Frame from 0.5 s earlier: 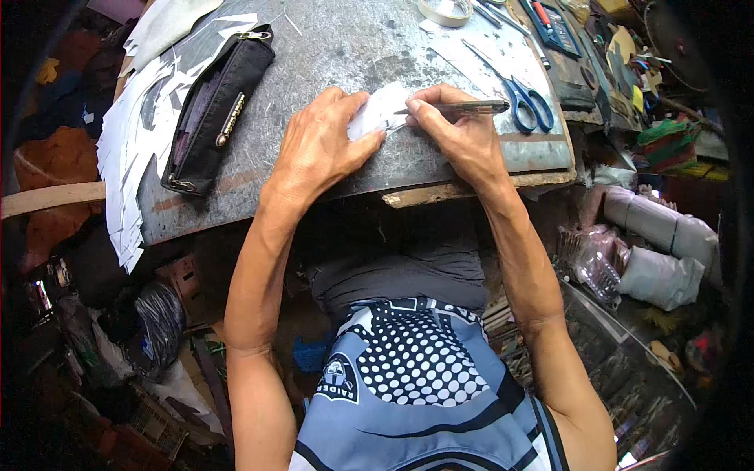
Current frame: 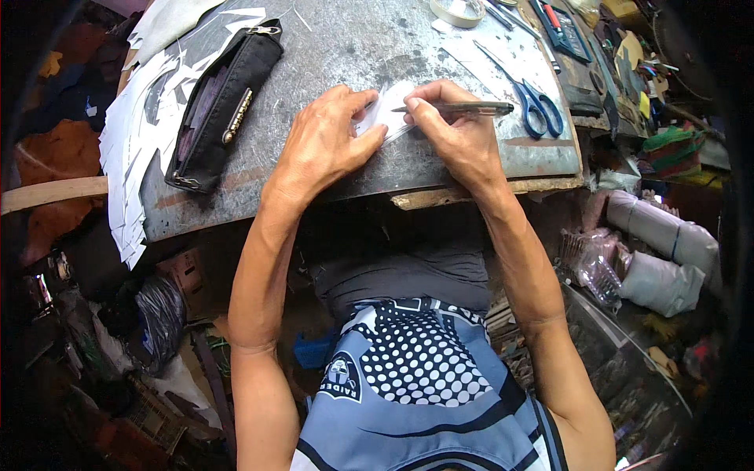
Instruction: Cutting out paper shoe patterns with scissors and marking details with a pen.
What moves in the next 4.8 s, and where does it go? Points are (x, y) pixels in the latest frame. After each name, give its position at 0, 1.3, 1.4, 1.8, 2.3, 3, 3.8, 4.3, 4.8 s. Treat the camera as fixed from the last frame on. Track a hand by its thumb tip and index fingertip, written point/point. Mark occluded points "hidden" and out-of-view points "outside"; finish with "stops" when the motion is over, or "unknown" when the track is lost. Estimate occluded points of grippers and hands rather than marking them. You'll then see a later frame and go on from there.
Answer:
black pen: (455, 108) (443, 108) (443, 108) (442, 107) (470, 110) (468, 105) (450, 103) (456, 106) (440, 109)
left hand: (384, 129)/(370, 93) (383, 132)/(371, 92) (382, 132)/(370, 92) (381, 131)/(371, 92) (380, 133)/(369, 95) (388, 136)/(372, 95) (382, 134)/(370, 94) (375, 128)/(364, 109) (374, 129)/(365, 109)
right hand: (410, 102)/(407, 104) (403, 106)/(402, 109) (403, 106)/(402, 108) (402, 106)/(402, 108) (432, 100)/(430, 106) (426, 98)/(420, 102) (406, 99)/(401, 99) (413, 94)/(407, 92) (400, 109)/(398, 108)

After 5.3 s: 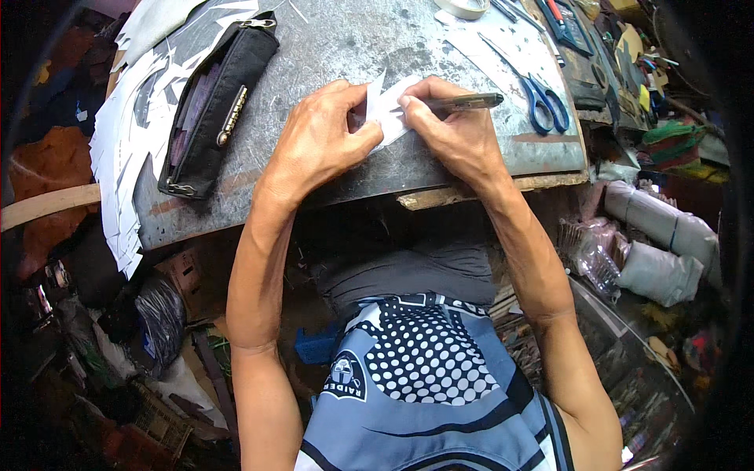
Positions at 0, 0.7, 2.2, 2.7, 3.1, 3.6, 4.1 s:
black pen: (449, 104) (453, 105) (478, 103) (478, 102) (471, 101) (451, 88) (494, 90)
right hand: (407, 103)/(404, 105) (411, 101)/(407, 102) (439, 93)/(436, 99) (436, 94)/(430, 98) (427, 95)/(422, 93) (406, 85)/(399, 82) (455, 77)/(447, 60)

